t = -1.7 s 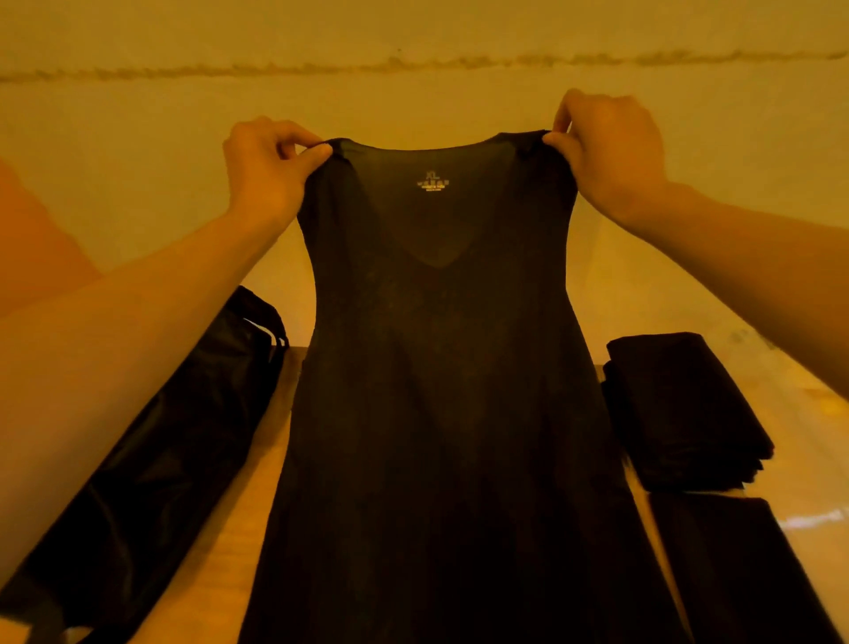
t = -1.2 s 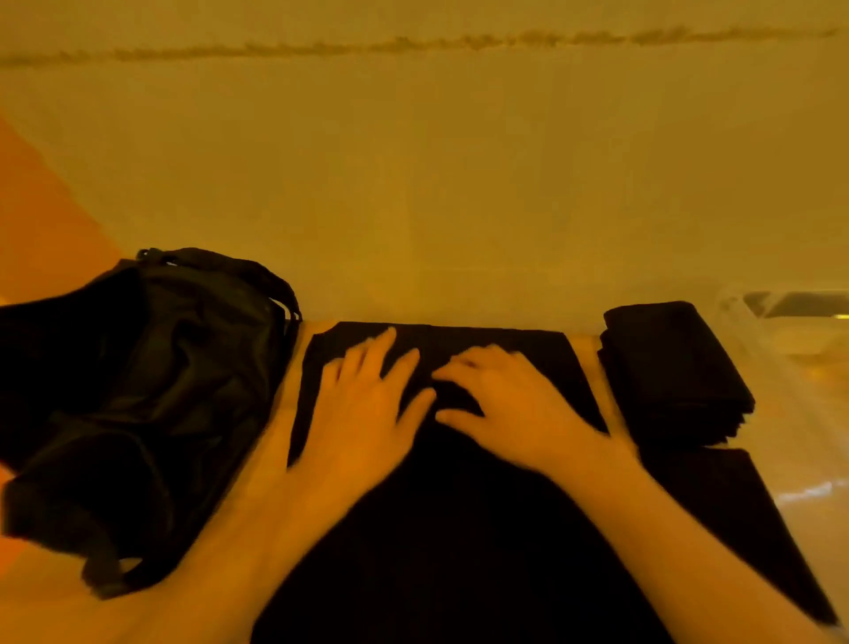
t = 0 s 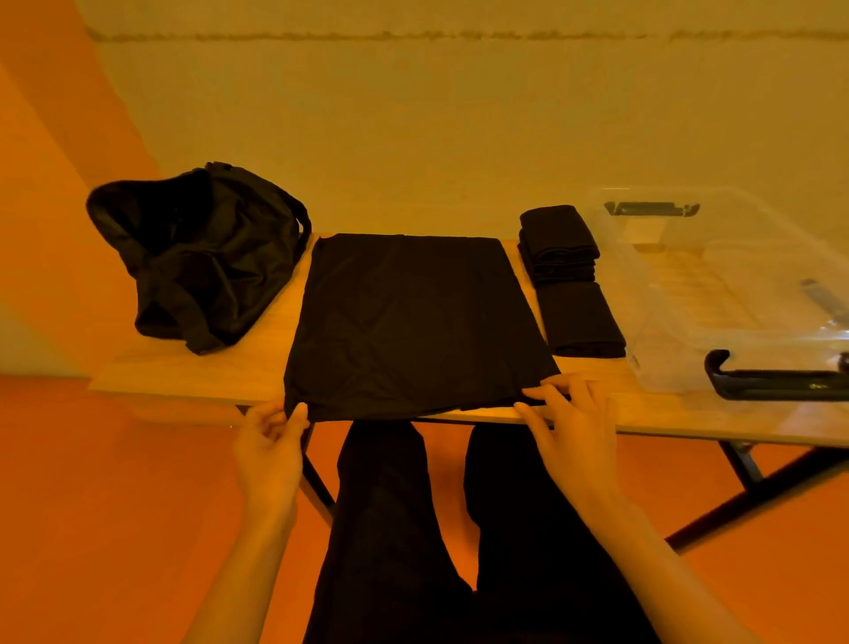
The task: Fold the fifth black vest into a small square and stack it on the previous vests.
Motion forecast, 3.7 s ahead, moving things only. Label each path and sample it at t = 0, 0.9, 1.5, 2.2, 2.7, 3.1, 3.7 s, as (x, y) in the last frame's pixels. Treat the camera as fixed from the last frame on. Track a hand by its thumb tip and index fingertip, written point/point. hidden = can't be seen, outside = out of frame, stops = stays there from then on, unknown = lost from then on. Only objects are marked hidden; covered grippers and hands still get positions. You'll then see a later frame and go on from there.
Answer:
black V-neck vest: (414, 325) (404, 334) (403, 338) (405, 343) (402, 351) (396, 365) (409, 377)
left hand: (303, 404)/(290, 399) (286, 431)/(262, 396) (260, 431)/(254, 417) (239, 465)/(248, 452) (231, 449)/(228, 442) (218, 465)/(187, 486) (224, 492)/(243, 509)
right hand: (518, 407)/(527, 394) (539, 431)/(537, 412) (567, 437)/(564, 410) (573, 454)/(550, 432) (547, 453)/(556, 435) (551, 485)/(555, 487) (622, 478)/(604, 468)

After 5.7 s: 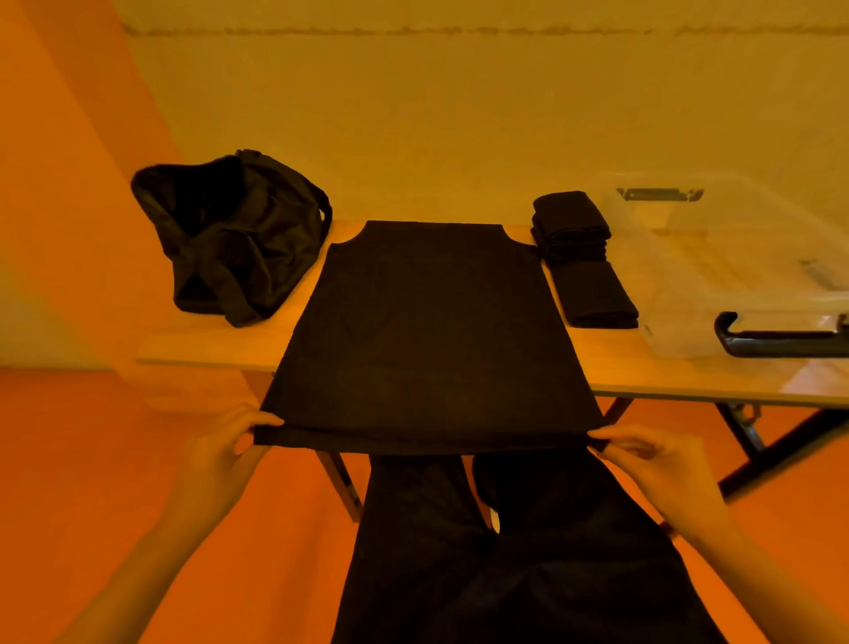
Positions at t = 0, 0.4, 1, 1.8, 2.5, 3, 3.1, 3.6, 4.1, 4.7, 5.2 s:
black V-neck vest: hidden hidden (432, 297) (436, 272) (433, 307) (435, 327) (436, 327) (434, 319) (434, 319) (434, 305) (425, 307)

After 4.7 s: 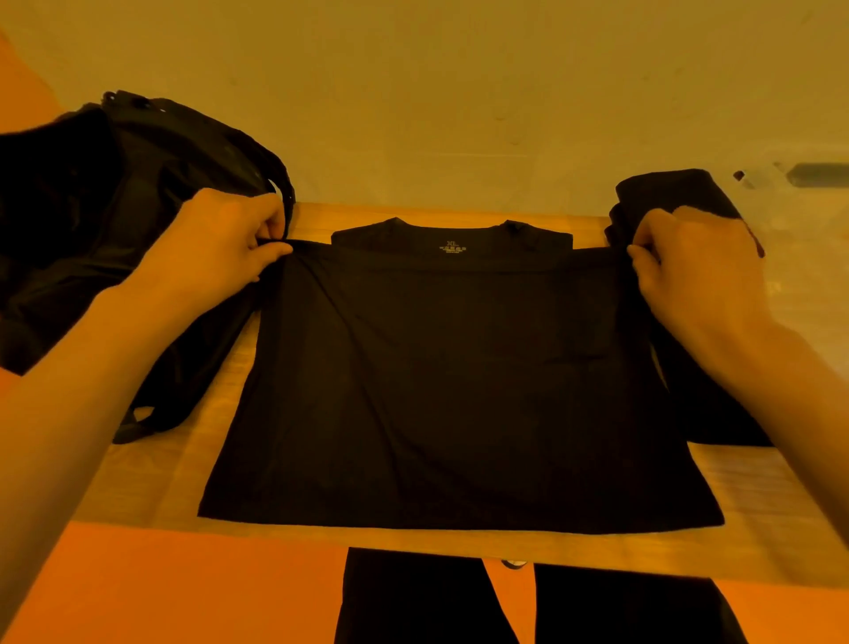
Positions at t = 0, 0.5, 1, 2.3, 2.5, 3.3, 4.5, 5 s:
black V-neck vest: (458, 382) (439, 390) (424, 397) (457, 380) (457, 384) (473, 416) (457, 400) (457, 400)
left hand: (286, 250)/(277, 238) (366, 400)/(329, 346) (333, 444)/(296, 385) (351, 294)/(327, 258) (412, 347)/(362, 286) (405, 472)/(340, 377) (618, 387)/(601, 311) (391, 311)/(365, 261)
right hand: (639, 244)/(648, 246) (451, 322)/(463, 274) (290, 279)/(308, 271) (537, 296)/(561, 257) (507, 333)/(527, 279) (582, 495)/(584, 396) (587, 552)/(611, 474) (513, 322)/(536, 279)

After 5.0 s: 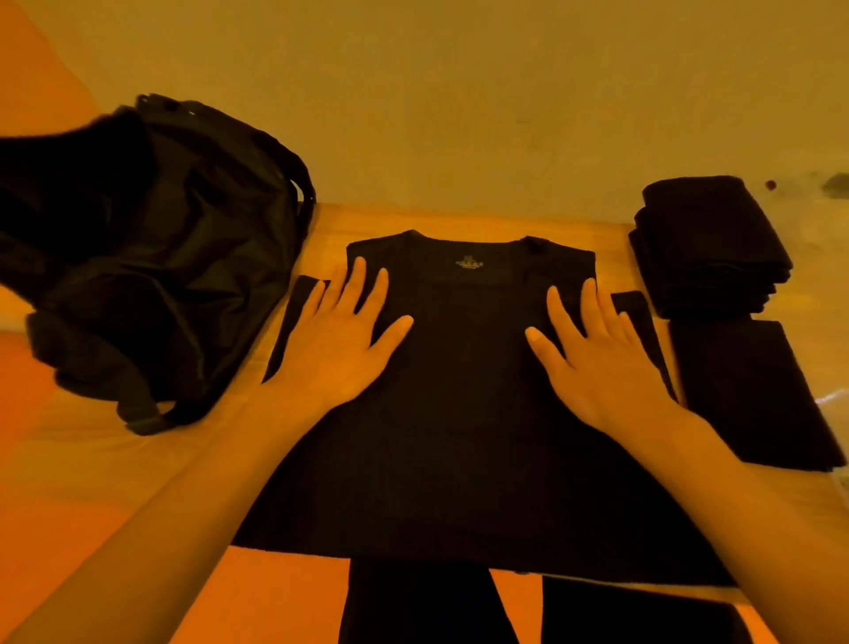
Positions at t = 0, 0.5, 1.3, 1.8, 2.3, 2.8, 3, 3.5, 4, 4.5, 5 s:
left hand: (407, 315)/(383, 264) (381, 249)/(371, 238) (382, 224)/(375, 223) (377, 234)/(371, 233) (388, 237)/(386, 228) (394, 232)/(388, 228) (389, 217)/(382, 214) (370, 323)/(375, 309) (371, 324)/(375, 320) (425, 278)/(422, 246) (442, 311)/(417, 255)
right hand: (529, 330)/(553, 286) (550, 255)/(552, 239) (540, 235)/(549, 233) (519, 275)/(541, 244) (562, 223)/(559, 227) (541, 243)/(559, 246) (547, 233)/(559, 229) (575, 327)/(570, 312) (577, 343)/(568, 332) (517, 293)/(524, 260) (515, 302)/(541, 258)

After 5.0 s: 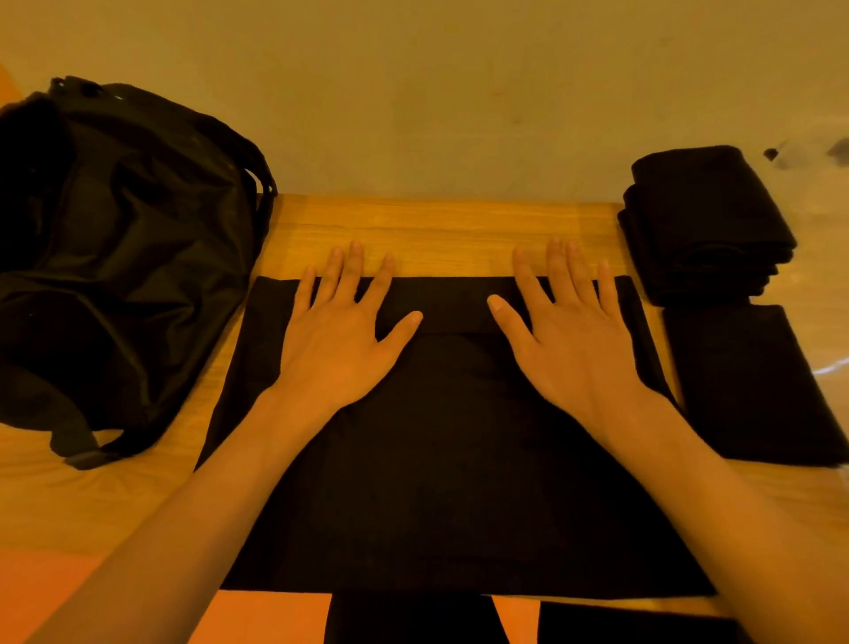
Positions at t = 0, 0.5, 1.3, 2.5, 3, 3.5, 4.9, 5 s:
black V-neck vest: (454, 438) (454, 438) (454, 438) (453, 471) (449, 537) (453, 545) (431, 432) (431, 432)
left hand: (417, 310)/(389, 249) (401, 355)/(359, 279) (623, 392)/(623, 323) (229, 556)/(235, 495) (167, 619)/(194, 578) (107, 588)/(99, 589) (354, 441)/(321, 352) (348, 457)/(318, 364)
right hand: (497, 297)/(525, 246) (535, 350)/(566, 283) (622, 551)/(651, 452) (691, 638)/(681, 541) outside/(725, 616) (803, 505)/(792, 492) (506, 499)/(529, 396) (513, 534)/(531, 417)

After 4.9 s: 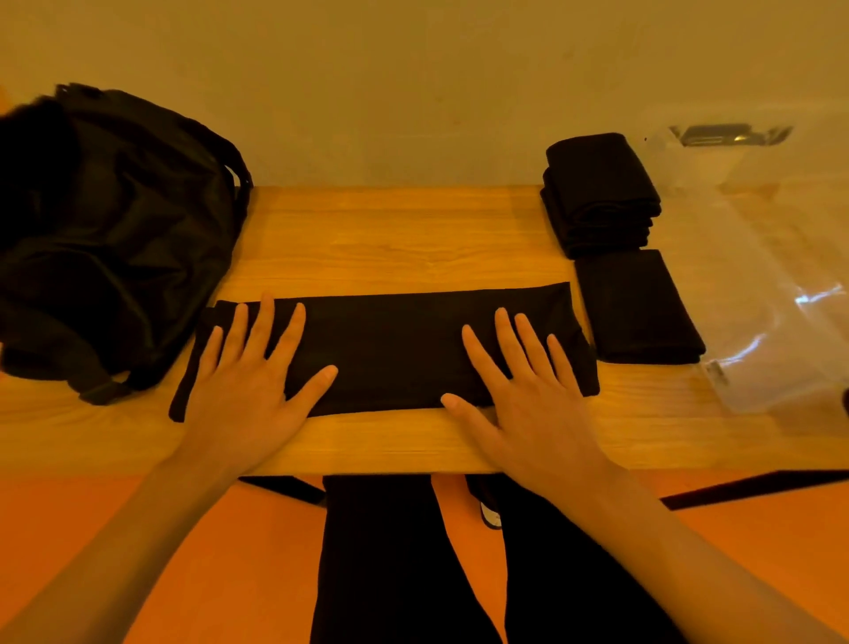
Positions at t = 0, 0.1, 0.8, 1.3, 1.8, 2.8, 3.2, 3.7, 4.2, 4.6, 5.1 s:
black V-neck vest: (391, 352) (391, 352) (391, 352) (391, 352) (391, 352) (372, 363) (367, 363) (400, 375) stops
left hand: (327, 365)/(297, 304) (322, 376)/(295, 313) (304, 382)/(270, 323) (368, 373)/(332, 313) (336, 365)/(299, 318) (581, 379)/(588, 369) (582, 366)/(574, 370) (366, 339)/(331, 291) (280, 393)/(240, 341) (331, 364)/(309, 300) (308, 323)/(291, 273)
right hand: (448, 393)/(467, 323) (453, 413)/(467, 336) (497, 369)/(507, 304) (399, 348)/(403, 300) (527, 365)/(542, 312) (577, 400)/(584, 396) (578, 396)/(581, 391) (454, 348)/(471, 285) (476, 359)/(496, 293) (442, 364)/(454, 301) (475, 379)/(505, 308)

